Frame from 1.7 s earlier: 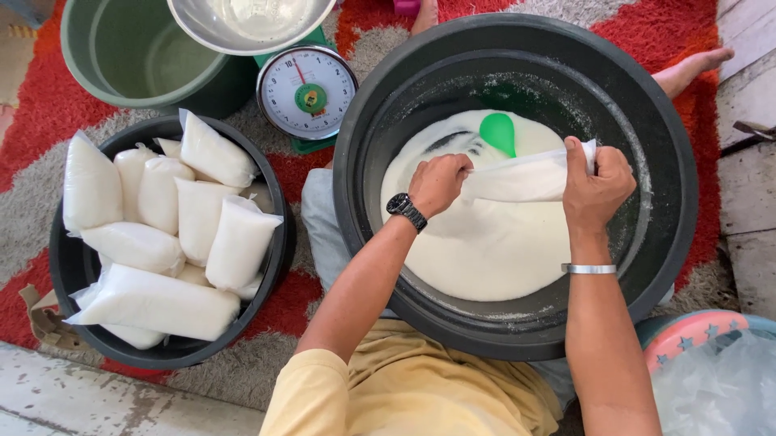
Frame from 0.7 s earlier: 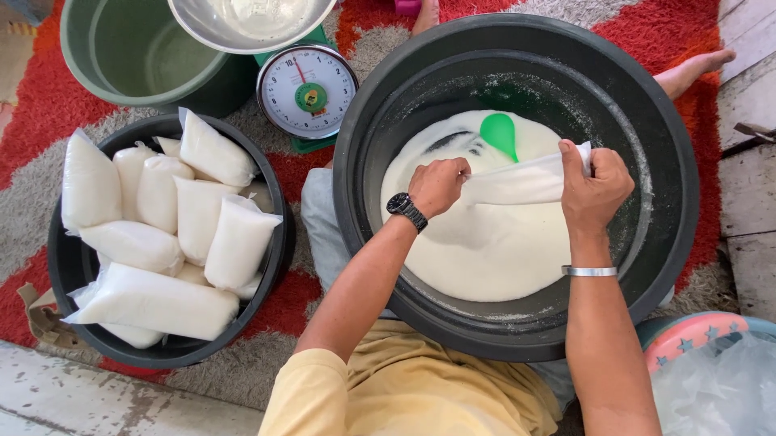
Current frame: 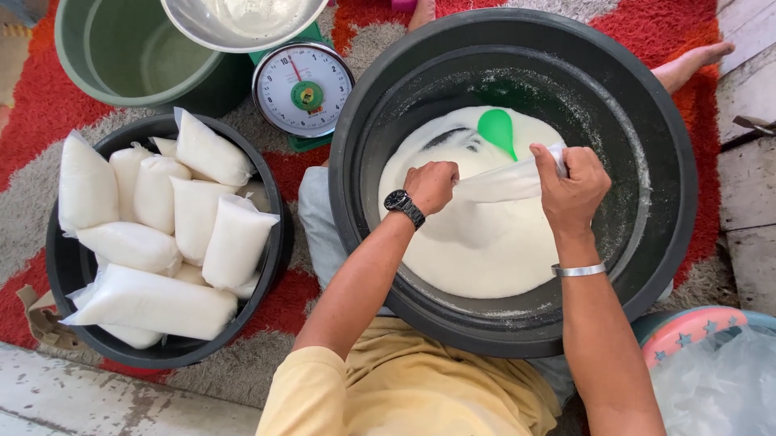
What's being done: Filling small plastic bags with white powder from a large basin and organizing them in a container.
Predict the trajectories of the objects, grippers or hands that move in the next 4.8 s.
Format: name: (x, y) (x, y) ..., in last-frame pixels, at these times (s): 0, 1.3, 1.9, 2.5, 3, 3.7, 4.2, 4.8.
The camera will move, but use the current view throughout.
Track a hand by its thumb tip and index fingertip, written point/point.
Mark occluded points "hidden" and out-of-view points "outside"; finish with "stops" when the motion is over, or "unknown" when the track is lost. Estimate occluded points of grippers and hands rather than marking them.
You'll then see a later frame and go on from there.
clear plastic bag of white powder: (507, 182) (499, 169) (502, 178) (494, 182) (475, 200) hidden hidden hidden
clear plastic bag of white powder: (236, 243) (236, 243) (236, 243) (236, 243) (236, 243) (236, 243) (236, 242) (243, 216)
left hand: (449, 182)/(452, 186) (446, 176)/(449, 179) (468, 205)/(477, 160) (458, 183)/(465, 171) (448, 207)/(454, 177) (238, 263)/(187, 229) (246, 278)/(200, 244) (260, 234)/(188, 192)
right hand: (531, 144)/(558, 172) (530, 147)/(539, 146) (526, 153)/(540, 155) (503, 168)/(514, 157) (499, 199)/(496, 184) unknown

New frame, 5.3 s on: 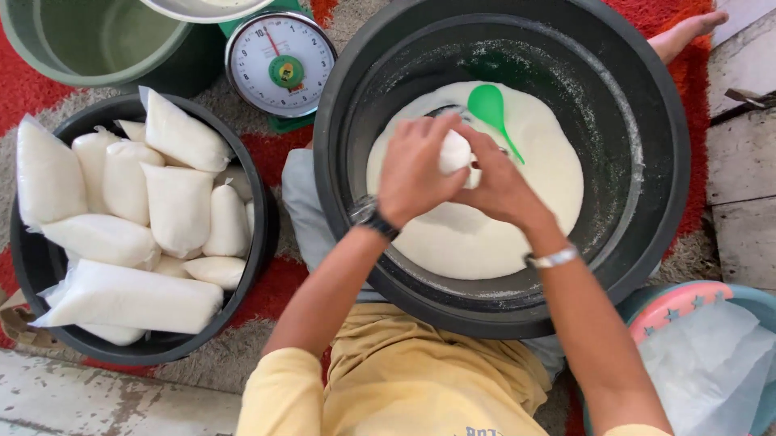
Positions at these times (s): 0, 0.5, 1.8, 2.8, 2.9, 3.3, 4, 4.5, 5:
clear plastic bag of white powder: (456, 154) (468, 163) (461, 176) (461, 182) (461, 182) (462, 182) stops
left hand: (462, 170)/(458, 118) (451, 161)/(465, 144) (464, 152)/(468, 151) (461, 161)/(461, 161) (462, 161)/(462, 161) (461, 164)/(461, 163) (466, 165)/(464, 161) stops
right hand: (438, 196)/(452, 126) (464, 191)/(467, 143) (475, 165)/(470, 155) (477, 161)/(476, 158) (477, 158)/(478, 157) (477, 160)/(474, 158) stops

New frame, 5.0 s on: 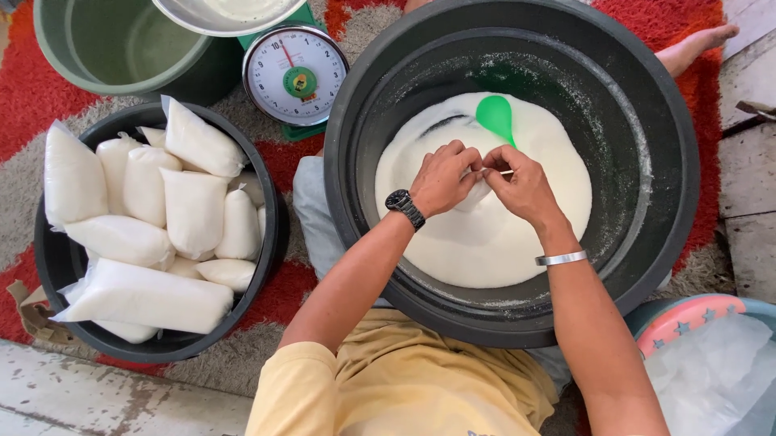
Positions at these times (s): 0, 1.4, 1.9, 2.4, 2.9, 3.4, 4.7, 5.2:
left hand: (476, 176)/(472, 172) (468, 169)/(467, 171) (464, 172)/(474, 167) (466, 170)/(466, 169) (467, 171)/(469, 156) (470, 165)/(468, 163) (466, 162)/(470, 158) (468, 151)/(463, 148)

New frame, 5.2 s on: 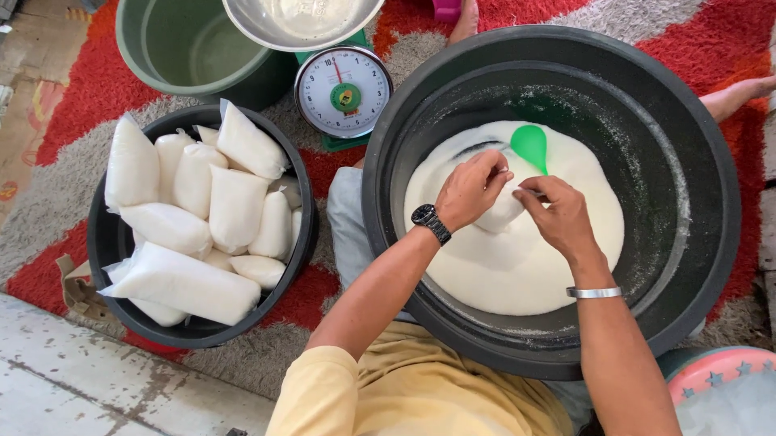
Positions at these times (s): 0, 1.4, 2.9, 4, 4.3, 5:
clear plastic bag of white powder: (501, 208) (516, 206) (564, 168) (558, 170) (552, 172) (545, 176)
left hand: (507, 175)/(502, 171) (524, 191)/(512, 196) (493, 161)/(495, 161) (483, 171)/(485, 177) (479, 175)/(480, 180) (476, 177)/(477, 184)
right hand: (518, 193)/(520, 188) (534, 176)/(545, 169) (592, 165)/(620, 148) (608, 161)/(612, 157) (600, 163)/(609, 154) (586, 161)/(599, 163)

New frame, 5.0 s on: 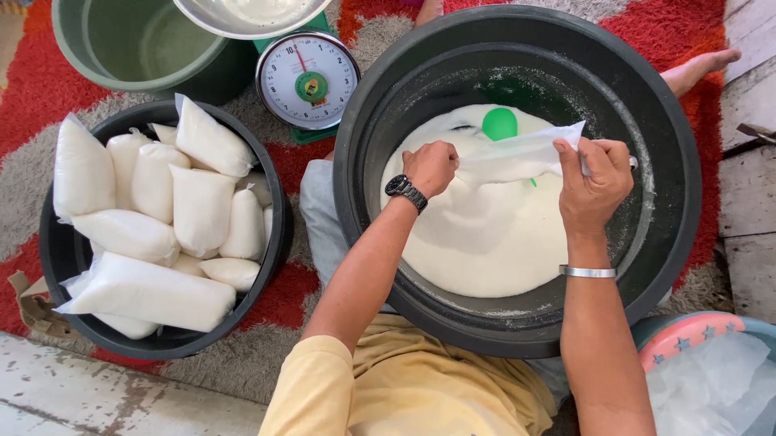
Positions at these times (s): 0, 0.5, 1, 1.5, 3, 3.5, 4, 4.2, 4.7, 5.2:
clear plastic bag of white powder: (518, 157) (510, 168) (508, 177) (507, 174) hidden hidden hidden hidden hidden hidden
clear plastic bag of white powder: (82, 170) (82, 170) (82, 170) (82, 170) (71, 174) (65, 161) (73, 167) (177, 177) (354, 211) (412, 196)
left hand: (450, 162)/(451, 169) (449, 172)/(451, 176) (476, 185)/(485, 174) (477, 185)/(475, 165) (123, 194)/(43, 185) (97, 178)/(38, 173) (69, 169)/(28, 176) (190, 189)/(100, 137) (376, 233)/(342, 176) (434, 218)/(418, 161)
right hand: (556, 140)/(569, 142) (535, 147)/(555, 154) (500, 169)/(525, 176) (521, 155)/(537, 159) unknown

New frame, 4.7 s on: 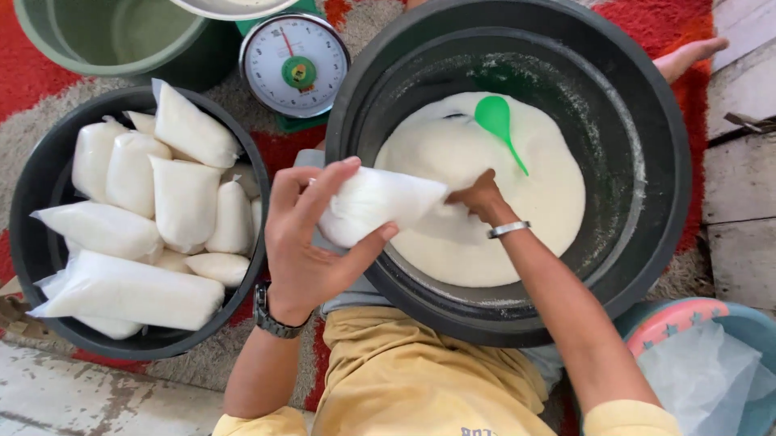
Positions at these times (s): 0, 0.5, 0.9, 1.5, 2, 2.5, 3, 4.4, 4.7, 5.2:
clear plastic bag of white powder: (376, 203) (431, 187) (485, 164) (480, 179) (477, 181) (478, 181) (476, 185) stops
left hand: (390, 226)/(355, 166) (445, 209)/(431, 150) (482, 191)/(483, 129) (467, 168)/(474, 162) (474, 158)/(479, 160) (470, 176)/(473, 164) (470, 176)/(472, 171) (471, 187)/(471, 186) (467, 172)/(475, 168) (469, 172)/(470, 172)
right hand: (450, 200)/(484, 181) (481, 149)/(475, 142) (499, 171)/(493, 148) (477, 194)/(479, 162) (474, 182)/(478, 165) (483, 169)/(484, 165) (488, 167)/(484, 167) (493, 165)/(490, 164) (493, 166)/(490, 164) (488, 178)/(493, 176)

